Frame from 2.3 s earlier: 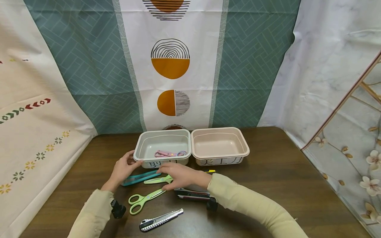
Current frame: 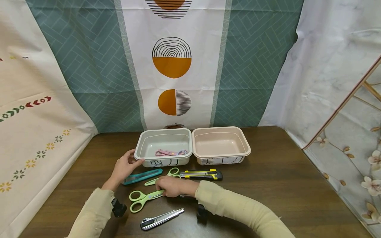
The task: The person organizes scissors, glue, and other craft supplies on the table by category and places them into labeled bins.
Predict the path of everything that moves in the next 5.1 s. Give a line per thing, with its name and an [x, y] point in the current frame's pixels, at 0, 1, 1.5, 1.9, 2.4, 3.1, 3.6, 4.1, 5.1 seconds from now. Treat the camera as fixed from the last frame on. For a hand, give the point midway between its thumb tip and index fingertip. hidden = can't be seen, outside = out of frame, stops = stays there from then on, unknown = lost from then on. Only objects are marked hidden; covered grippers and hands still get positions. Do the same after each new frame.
light green scissors: [147, 197] [150, 197] [150, 193] [157, 187] [164, 178] [168, 164] [169, 155] [168, 150] [163, 152]
right hand: [160, 193] [163, 195] [164, 190] [170, 184] [178, 175] [181, 162] [182, 154] [180, 150] [174, 152]

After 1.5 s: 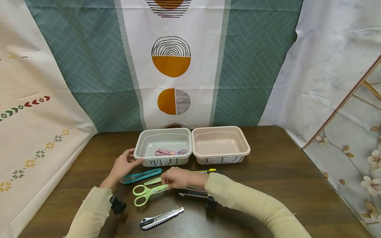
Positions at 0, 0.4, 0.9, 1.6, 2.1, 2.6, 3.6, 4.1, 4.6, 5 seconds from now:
light green scissors: [151, 192] [157, 185] [164, 176] [168, 162] [169, 153] [168, 148] [163, 151] stops
right hand: [165, 188] [171, 182] [178, 173] [181, 161] [182, 152] [180, 149] [174, 151] [174, 152] [173, 149] [172, 150]

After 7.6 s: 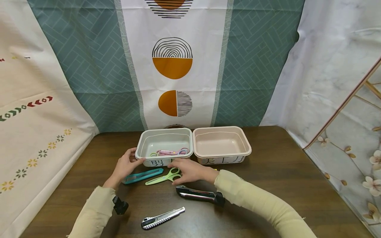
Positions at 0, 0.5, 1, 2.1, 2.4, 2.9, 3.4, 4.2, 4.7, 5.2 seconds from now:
light green scissors: [167, 177] [167, 177] [167, 177] [166, 179] [167, 179] [171, 178] [171, 178] [172, 169] [173, 159] [175, 149]
right hand: [168, 176] [169, 177] [170, 177] [170, 180] [172, 180] [175, 179] [176, 180] [178, 170] [178, 160] [181, 149]

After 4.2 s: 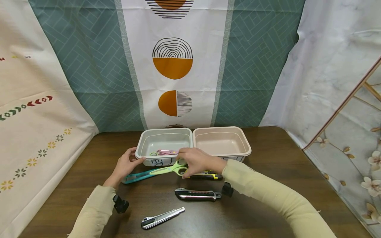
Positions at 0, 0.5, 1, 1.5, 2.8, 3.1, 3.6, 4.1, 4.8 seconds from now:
light green scissors: [172, 169] [173, 159] [175, 149] [176, 144] [175, 149] [174, 149] [175, 153] stops
right hand: [178, 170] [178, 160] [181, 149] [181, 144] [177, 145] [176, 146] [173, 145] [179, 155] [188, 174]

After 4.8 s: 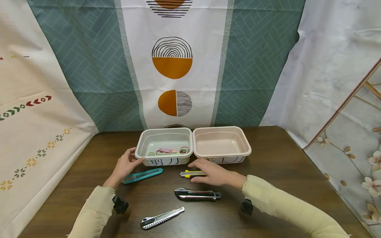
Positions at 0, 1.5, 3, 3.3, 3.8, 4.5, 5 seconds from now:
black and silver utility knife with red stripe: [198, 195] [198, 195] [198, 194] [198, 192] [199, 185] [199, 171] [203, 160]
right hand: [187, 174] [198, 199] [198, 197] [199, 195] [201, 187] [200, 172] [204, 161]

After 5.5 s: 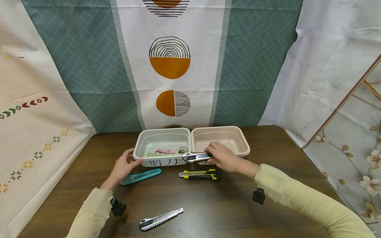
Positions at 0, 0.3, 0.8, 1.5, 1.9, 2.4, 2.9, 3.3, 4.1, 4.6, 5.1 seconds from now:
black and silver utility knife with red stripe: [203, 157] [206, 153] [214, 145] [220, 144] [219, 146] [215, 146] [216, 146] [216, 148] [216, 151] stops
right hand: [204, 158] [208, 154] [215, 146] [221, 145] [219, 146] [215, 147] [217, 148] [218, 149] [215, 142] [211, 147] [205, 159]

